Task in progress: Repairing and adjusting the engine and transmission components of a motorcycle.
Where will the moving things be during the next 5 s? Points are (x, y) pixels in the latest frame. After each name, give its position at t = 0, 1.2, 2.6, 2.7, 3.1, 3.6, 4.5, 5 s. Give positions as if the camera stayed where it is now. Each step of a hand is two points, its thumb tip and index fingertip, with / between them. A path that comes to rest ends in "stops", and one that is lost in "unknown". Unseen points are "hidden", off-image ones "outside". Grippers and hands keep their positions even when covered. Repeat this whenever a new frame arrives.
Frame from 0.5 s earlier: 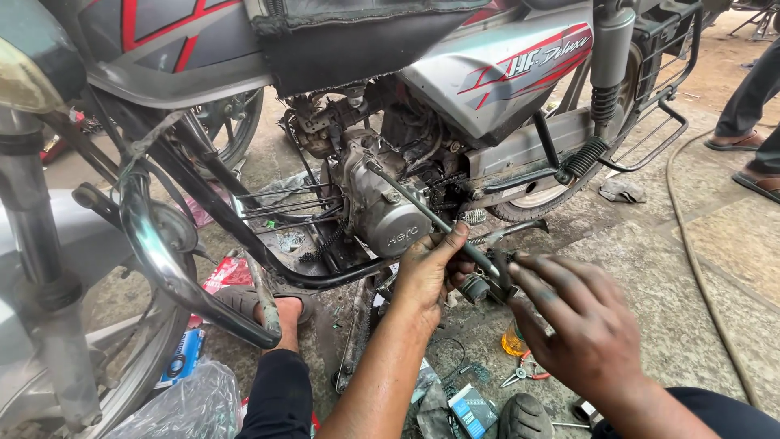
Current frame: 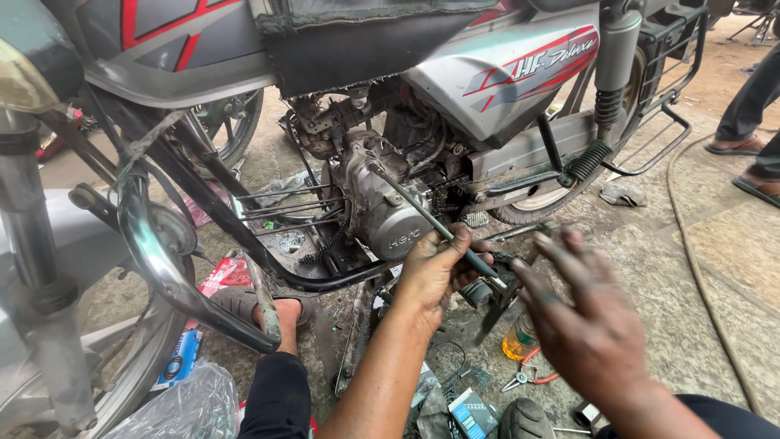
metal T-handle socket wrench: (444, 230) (445, 231) (440, 235) (440, 231) (442, 219) (444, 234) (459, 230) (451, 239)
left hand: (464, 231)/(466, 232) (442, 222)/(453, 219) (438, 229)/(450, 219) (436, 225)/(451, 215) (431, 222)/(443, 216) (552, 270)/(534, 278) (551, 280)/(546, 256) (529, 277)/(542, 275)
right hand: (514, 292)/(521, 266) (560, 324)/(541, 318) (484, 294)/(482, 262) (482, 287)/(481, 257) (482, 263)/(490, 250) (492, 291)/(498, 281) (503, 284)/(510, 279) (498, 294)/(507, 296)

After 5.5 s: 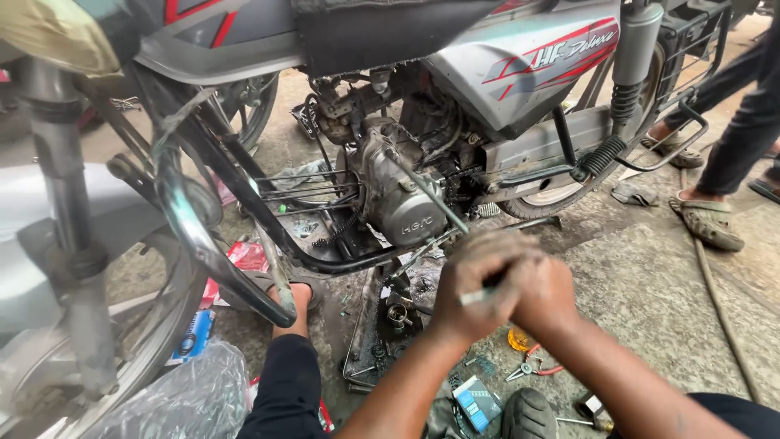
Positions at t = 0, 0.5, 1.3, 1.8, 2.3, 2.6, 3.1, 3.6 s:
metal T-handle socket wrench: (456, 221) (444, 259) (429, 257) (429, 262) (445, 309) (447, 299) stops
left hand: (528, 270)/(533, 263) (509, 321)/(512, 299) (464, 314)/(478, 283) (463, 309)/(478, 297) (488, 368)/(436, 311) (495, 365)/(449, 308) (503, 353)/(487, 319) (513, 371)/(492, 314)
right hand: (500, 284)/(506, 281) (487, 317)/(489, 313) (467, 324)/(480, 319) (468, 320)/(478, 324) (484, 358)/(471, 321) (488, 352)/(475, 318) (481, 364)/(485, 348) (490, 360)/(488, 336)

